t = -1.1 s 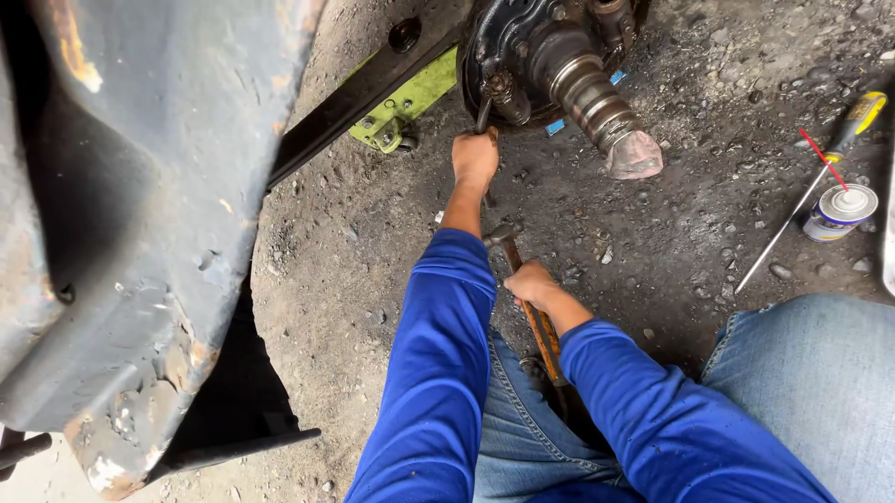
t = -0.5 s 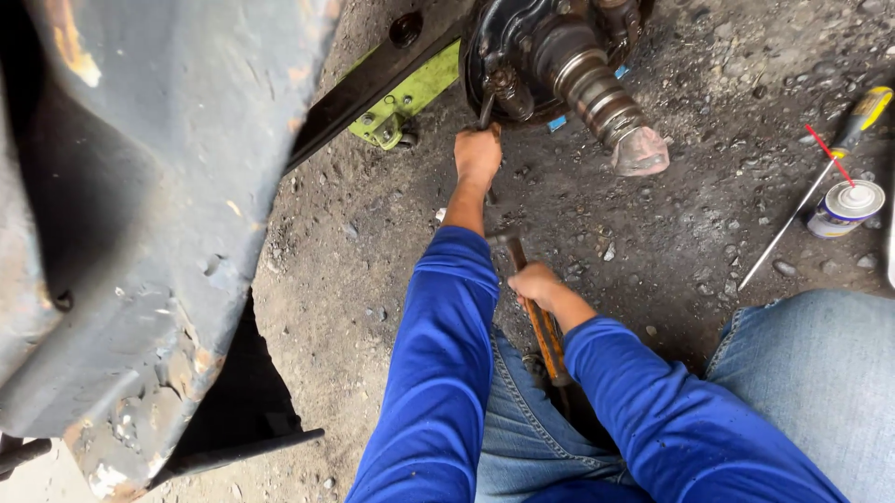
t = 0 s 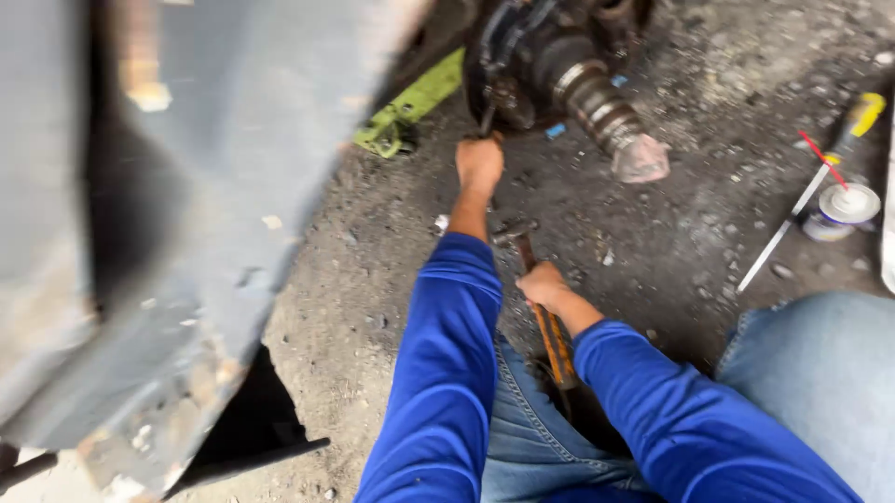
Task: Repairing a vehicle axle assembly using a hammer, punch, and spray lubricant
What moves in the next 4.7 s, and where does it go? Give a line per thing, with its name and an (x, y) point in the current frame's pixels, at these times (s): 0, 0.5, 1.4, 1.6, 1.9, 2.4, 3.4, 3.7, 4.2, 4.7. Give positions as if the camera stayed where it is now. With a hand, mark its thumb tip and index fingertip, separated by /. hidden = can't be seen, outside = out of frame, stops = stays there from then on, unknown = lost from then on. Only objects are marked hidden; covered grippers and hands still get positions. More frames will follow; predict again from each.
hammer with orange handle: (540, 300) (531, 306) (520, 307) (537, 306) (539, 307) (523, 293) (548, 302) (558, 309) (571, 307) (585, 315)
long steel punch: (485, 154) (485, 159) (490, 165) (492, 160) (484, 157) (492, 157) (491, 160) (496, 162) (481, 171) (475, 164)
left hand: (503, 148)/(496, 156) (504, 146)/(501, 154) (499, 147)/(495, 159) (497, 144)/(497, 153) (498, 142)/(498, 154) (505, 139)/(501, 153) (502, 137)/(500, 149) (507, 146)/(508, 156) (492, 171)/(491, 188) (480, 175)/(488, 178)
right hand: (517, 290)/(525, 291) (509, 288)/(518, 288) (502, 286)/(506, 286) (513, 284)/(521, 285) (517, 291)/(528, 292) (502, 276)/(505, 277) (529, 286)/(534, 288) (544, 291)/(551, 292) (557, 295)/(559, 295) (572, 308)/(570, 313)

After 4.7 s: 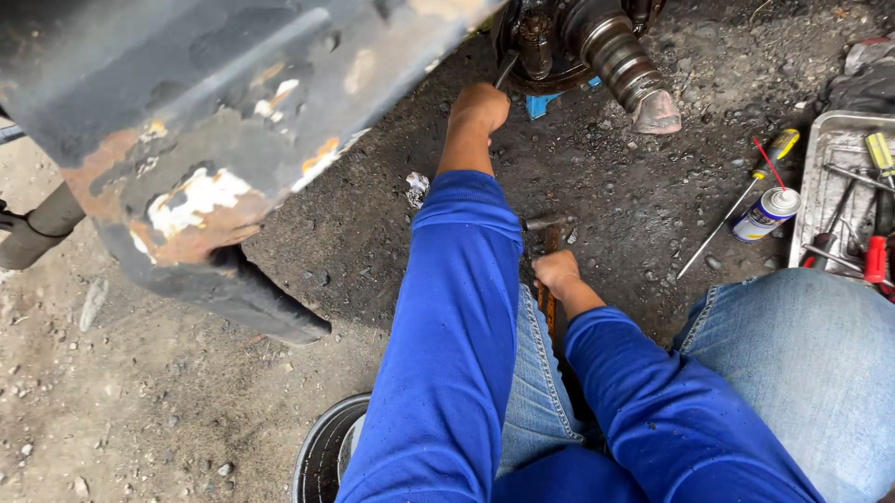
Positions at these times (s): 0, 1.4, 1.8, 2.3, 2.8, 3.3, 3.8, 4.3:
hammer with orange handle: (550, 277) (556, 295) (565, 301) (553, 300) (540, 294) stops
long steel punch: (489, 95) (508, 50) (519, 57) (514, 49) (503, 64) (504, 62) (509, 56) (511, 58)
left hand: (495, 106)/(496, 115) (549, 36)/(526, 48) (553, 40)/(534, 50) (552, 39)/(534, 48) (523, 38)/(521, 52) (531, 25)/(526, 41) (534, 23)/(530, 44) (535, 25)/(527, 48)
right hand: (538, 269)/(537, 273) (544, 276)/(546, 287) (548, 281)/(551, 296) (539, 277)/(541, 284) (527, 272)/(529, 275) (528, 276)/(527, 282) (524, 275)/(525, 285) (528, 275)/(530, 279)

